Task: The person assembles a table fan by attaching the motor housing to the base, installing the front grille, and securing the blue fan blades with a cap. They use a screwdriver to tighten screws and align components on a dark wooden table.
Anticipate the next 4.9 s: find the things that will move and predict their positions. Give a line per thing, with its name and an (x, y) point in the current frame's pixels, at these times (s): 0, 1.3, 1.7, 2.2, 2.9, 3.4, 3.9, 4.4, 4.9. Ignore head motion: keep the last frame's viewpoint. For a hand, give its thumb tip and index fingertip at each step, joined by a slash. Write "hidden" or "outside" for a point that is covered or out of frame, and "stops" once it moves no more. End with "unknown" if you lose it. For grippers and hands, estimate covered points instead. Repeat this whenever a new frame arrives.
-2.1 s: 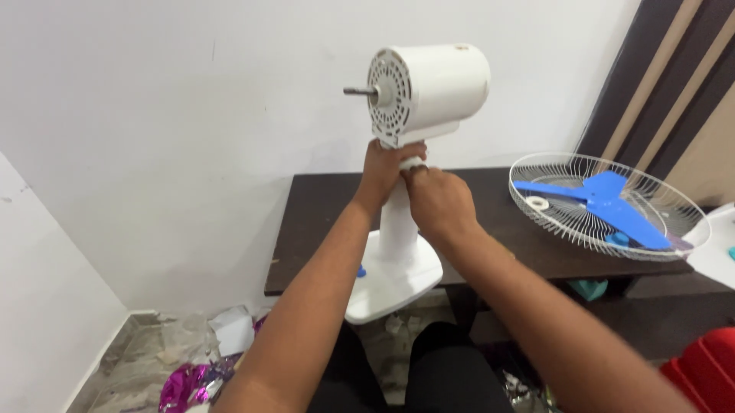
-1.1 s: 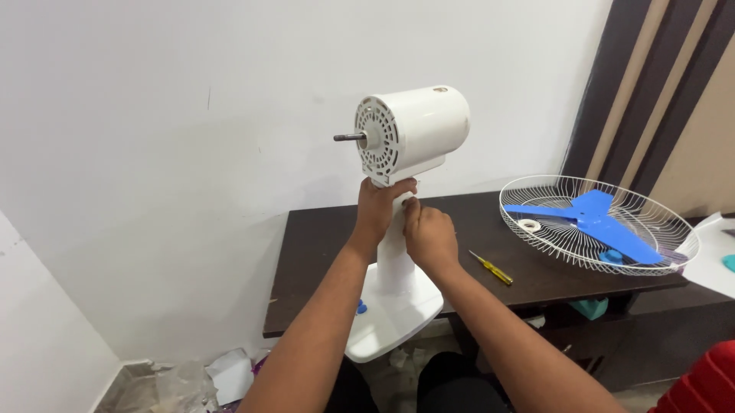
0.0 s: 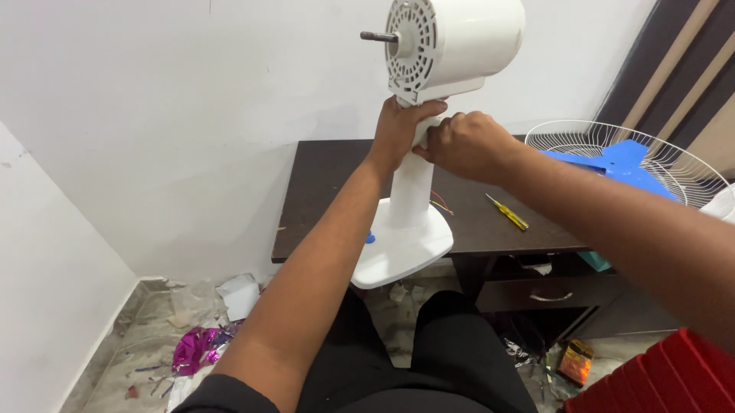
white table fan body with motor and base: (416, 143) (337, 122) (315, 132) (319, 141) (330, 144) (335, 147) (338, 135) (348, 119) (331, 146)
blue three-blade fan propeller: (616, 168) (616, 168) (598, 161) (619, 165) (497, 95) (473, 88) (504, 113) (520, 112) (565, 159)
left hand: (437, 108)/(443, 100) (370, 101)/(363, 94) (365, 134)/(352, 119) (391, 145)/(383, 133) (408, 154)/(395, 139) (409, 156)/(398, 135) (404, 149)/(391, 115) (407, 136)/(397, 123) (363, 136)/(383, 139)
right hand: (422, 152)/(456, 146) (598, 187)/(601, 194) (614, 192)/(644, 174) (633, 204)/(649, 178) (514, 155)/(527, 134) (505, 144)/(516, 128) (509, 167)/(525, 156) (520, 170)/(539, 159) (585, 240)/(603, 218)

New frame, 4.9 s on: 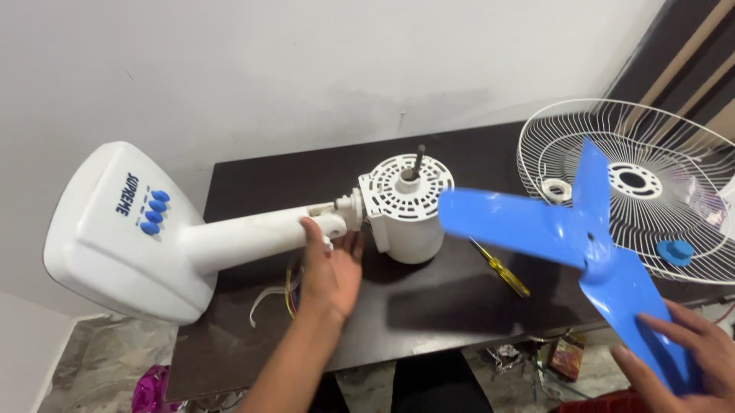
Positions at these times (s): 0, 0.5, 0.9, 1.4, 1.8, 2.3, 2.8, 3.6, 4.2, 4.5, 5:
white table fan body with motor and base: (258, 235) (234, 183) (230, 186) (241, 181) (248, 182) (244, 185) (240, 186) (243, 189) (237, 187) stops
blue three-blade fan propeller: (589, 237) (448, 325) (433, 272) (440, 270) stops
white wire fan grille: (633, 180) (633, 180) (633, 180) (633, 180) (633, 180) (633, 180) (633, 180) (686, 162) (432, 142) (421, 145) (418, 144)
white plastic ring nut: (556, 189) (556, 189) (556, 189) (575, 189) (541, 242) (541, 256) stops
blue plastic blade cap: (675, 251) (675, 251) (675, 251) (675, 251) (675, 251) (680, 239) (588, 276) (587, 291) stops
left hand: (303, 222)/(335, 205) (292, 176)/(298, 173) (282, 175)/(290, 172) (290, 171)/(297, 168) (286, 170)/(294, 169) (284, 172)/(292, 170) (280, 170)/(290, 170) (288, 176)/(298, 171) (282, 178)/(297, 177) stops
right hand: (616, 353)/(639, 321) (545, 394)/(529, 366) (499, 338)/(503, 303) (568, 203)/(554, 177) (534, 257)/(535, 227) (654, 238)/(667, 227) (577, 271)/(591, 260) outside/(733, 267) (596, 236)/(581, 208) (581, 237)/(563, 206) (572, 258)/(565, 225)

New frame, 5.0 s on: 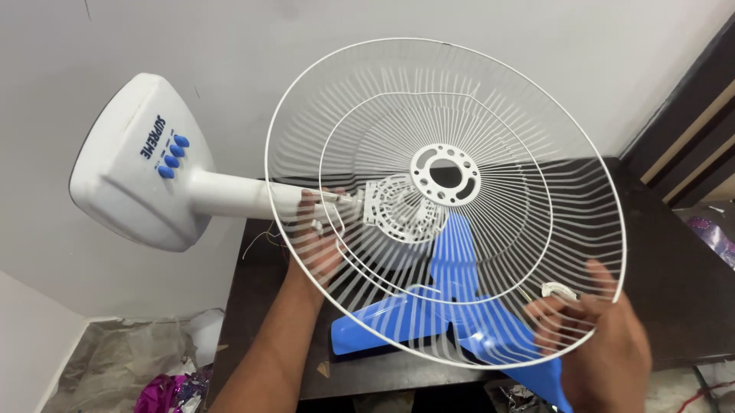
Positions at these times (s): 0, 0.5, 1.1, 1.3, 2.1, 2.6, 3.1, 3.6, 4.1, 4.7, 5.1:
white table fan body with motor and base: (262, 197) (262, 199) (257, 199) (252, 203) (248, 202) (247, 201) (257, 198) (259, 194) (253, 195) stops
white wire fan grille: (446, 174) (454, 170) (416, 196) (413, 201) (406, 204) (404, 204) (408, 205) (408, 196) stops
left hand: (304, 195)/(326, 195) (305, 193)/(325, 195) (311, 197)/(325, 196) (301, 198)/(332, 194) (303, 204)/(322, 199) (299, 201)/(324, 195) (293, 203)/(324, 195) (286, 206)/(323, 196) stops
right hand: (594, 302)/(586, 268) (562, 336)/(571, 302) (518, 327)/(534, 313) (497, 330)/(516, 325) (502, 335)/(507, 331) (556, 307)/(521, 300) (510, 340)/(506, 300) (530, 329)/(531, 292) (486, 330)/(501, 304) (487, 324)/(500, 304) (471, 327)/(490, 305)

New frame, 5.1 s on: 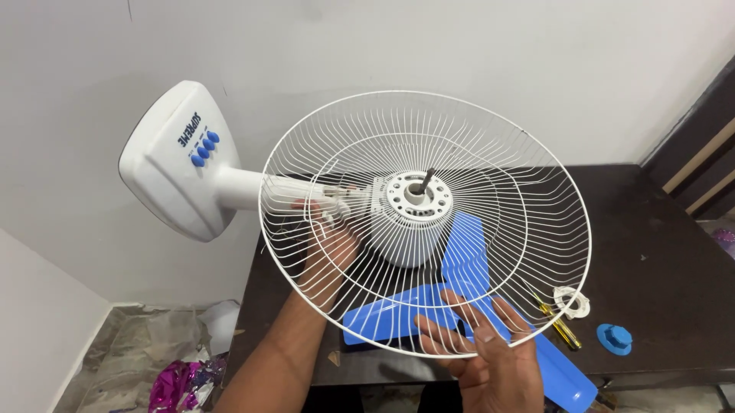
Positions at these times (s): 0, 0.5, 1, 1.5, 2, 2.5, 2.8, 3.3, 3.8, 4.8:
white plastic ring nut: (571, 302) (571, 302) (571, 302) (571, 302) (571, 302) (571, 302) (571, 302) (574, 306) (570, 293) (473, 227)
left hand: (306, 204)/(347, 194) (310, 204)/(350, 196) (308, 202)/(341, 197) (315, 202)/(348, 195) (318, 203)/(348, 193) (312, 203)/(346, 194) (311, 201)/(343, 193) (306, 200)/(337, 189) (323, 196)/(348, 194) (312, 187)/(340, 183)
right hand: (479, 323)/(499, 305) (472, 319)/(481, 302) (491, 345)/(479, 355) (420, 236)/(439, 164) (419, 248)/(409, 187) (418, 247)/(411, 185) (428, 232)/(440, 155) (566, 295)/(567, 272) (565, 298)/(560, 273) (413, 189)/(404, 145)

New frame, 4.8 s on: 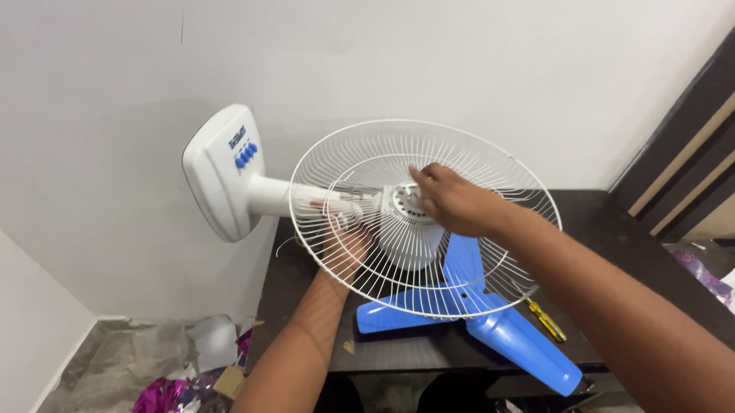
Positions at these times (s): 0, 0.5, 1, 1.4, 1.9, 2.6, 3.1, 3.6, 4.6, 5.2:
white table fan body with motor and base: (301, 200) (301, 201) (302, 203) (303, 204) (307, 206) (316, 192) (296, 222) (296, 222) (296, 222) (290, 216)
white plastic ring nut: (470, 235) (419, 195) (419, 196) (420, 196) (418, 195) stops
left hand: (322, 201)/(348, 197) (324, 201)/(352, 196) (322, 200)/(356, 195) (317, 200)/(353, 195) (324, 193)/(355, 191) (299, 167)/(312, 172) (387, 194)/(376, 160) (395, 194)/(390, 178) (326, 162)/(328, 137) (332, 211)/(322, 203)
right hand: (417, 201)/(409, 164) (417, 213)/(412, 182) (419, 203)/(431, 188) (431, 179)/(427, 177) (420, 202)/(417, 181) (417, 205)/(417, 181) (410, 211)/(429, 184) (433, 198)/(426, 177) (410, 209)/(413, 173) (412, 215)/(406, 166)

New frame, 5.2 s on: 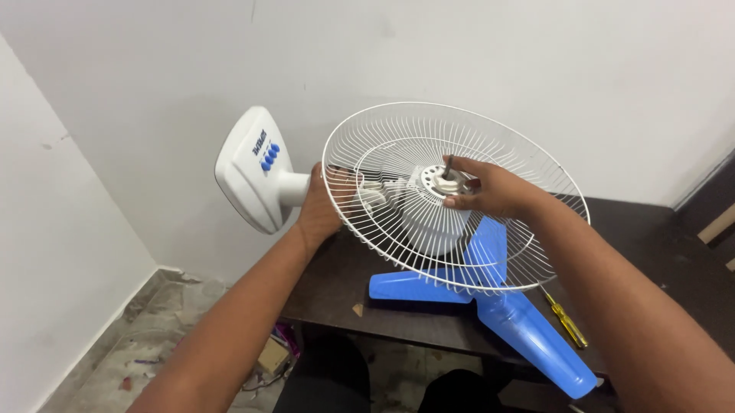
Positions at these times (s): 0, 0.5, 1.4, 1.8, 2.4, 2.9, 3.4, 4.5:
left hand: (367, 194)/(358, 185) (369, 194)/(359, 180) (435, 186)/(434, 165) (434, 181)/(432, 153) (434, 166)/(430, 141) (439, 175)/(429, 148) (436, 176)/(436, 151) (435, 171)/(436, 155)
right hand: (444, 205)/(445, 157) (447, 210)/(442, 164) (446, 211)/(459, 172) (450, 206)/(461, 169) (447, 207)/(469, 189) (447, 201)/(464, 166) (450, 206)/(458, 162) (450, 204)/(464, 169)

